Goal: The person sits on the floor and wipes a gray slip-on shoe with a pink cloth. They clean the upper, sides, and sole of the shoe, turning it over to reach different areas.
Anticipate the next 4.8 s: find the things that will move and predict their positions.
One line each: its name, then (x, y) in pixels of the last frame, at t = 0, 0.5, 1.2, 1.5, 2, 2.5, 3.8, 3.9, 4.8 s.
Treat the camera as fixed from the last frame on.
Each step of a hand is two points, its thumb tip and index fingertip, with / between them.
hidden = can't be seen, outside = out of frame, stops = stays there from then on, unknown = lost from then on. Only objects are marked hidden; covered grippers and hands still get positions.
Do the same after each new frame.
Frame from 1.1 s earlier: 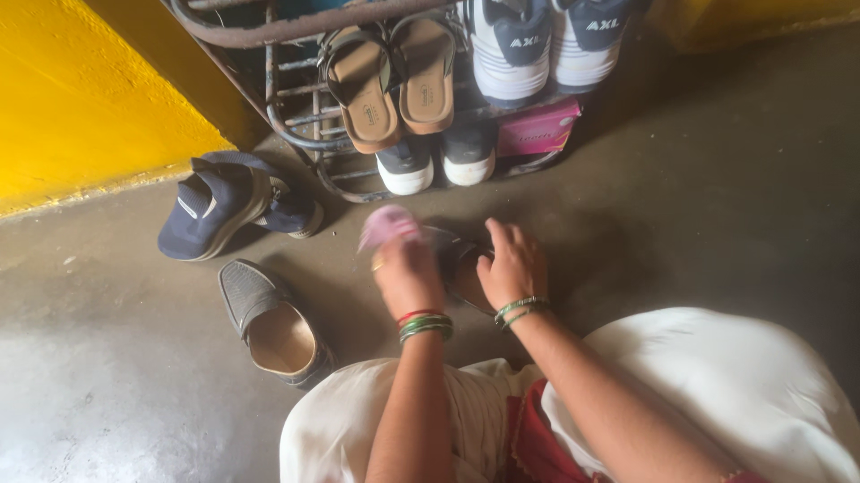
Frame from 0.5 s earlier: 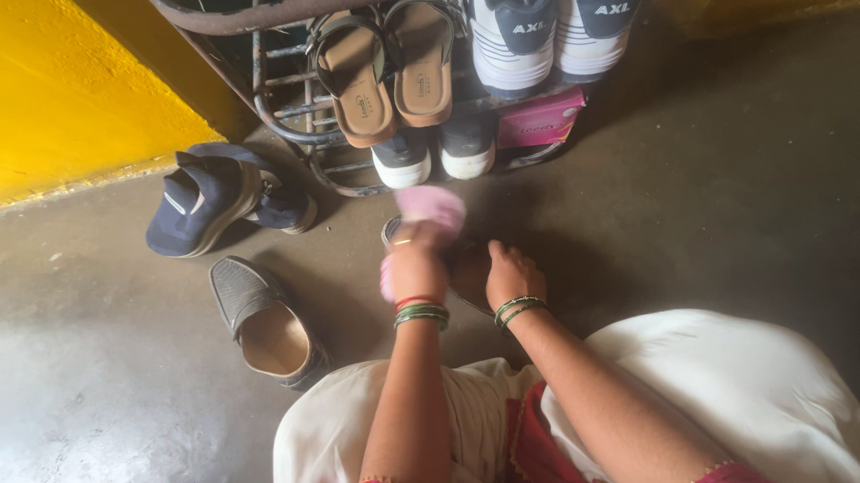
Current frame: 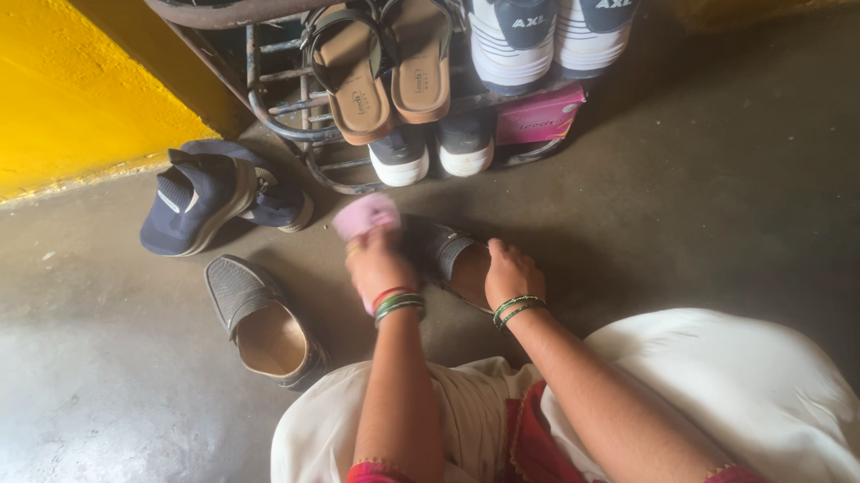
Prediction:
pink cloth: (367, 219) (379, 231) (510, 204) (480, 297) (498, 334) (496, 310) (472, 196) (447, 201) (441, 255)
gray slip-on shoe: (454, 262) (452, 260) (446, 255) (433, 254) (439, 260) (442, 262) (442, 242) (441, 246) (455, 301)
left hand: (386, 251)/(390, 229) (386, 252)/(386, 245) (451, 267)/(416, 249) (436, 280)/(399, 256) (427, 275)/(401, 248) (435, 274)/(400, 245) (487, 278)/(444, 228) (486, 277)/(442, 227) (445, 279)/(426, 248)
right hand: (499, 259)/(494, 245) (500, 247)/(506, 227) (515, 220)/(517, 191) (473, 279)/(476, 274) (482, 279)/(487, 279) (484, 268)/(488, 266) (488, 211)/(481, 191) (464, 221)/(451, 205) (457, 270)/(446, 270)

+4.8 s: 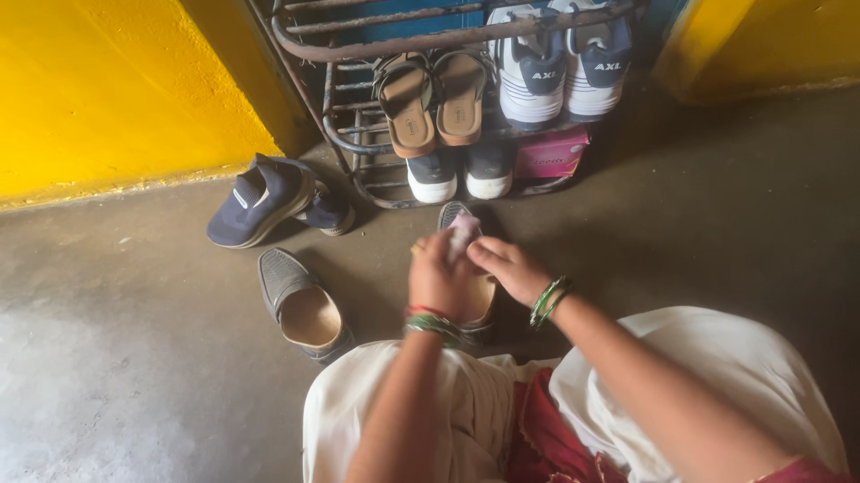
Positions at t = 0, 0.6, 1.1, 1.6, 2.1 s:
pink cloth: (462, 236) (450, 231) (423, 236) (428, 248) (409, 257)
gray slip-on shoe: (472, 278) (474, 256) (468, 258) (469, 262) (568, 251)
left hand: (465, 254)/(451, 229) (470, 247)/(462, 227) (437, 243)/(433, 240) (433, 251)/(430, 249) (419, 259)/(413, 252)
right hand: (476, 248)/(465, 253) (498, 263)/(485, 241) (489, 272)/(476, 234) (502, 264)/(496, 237) (596, 225)/(592, 214)

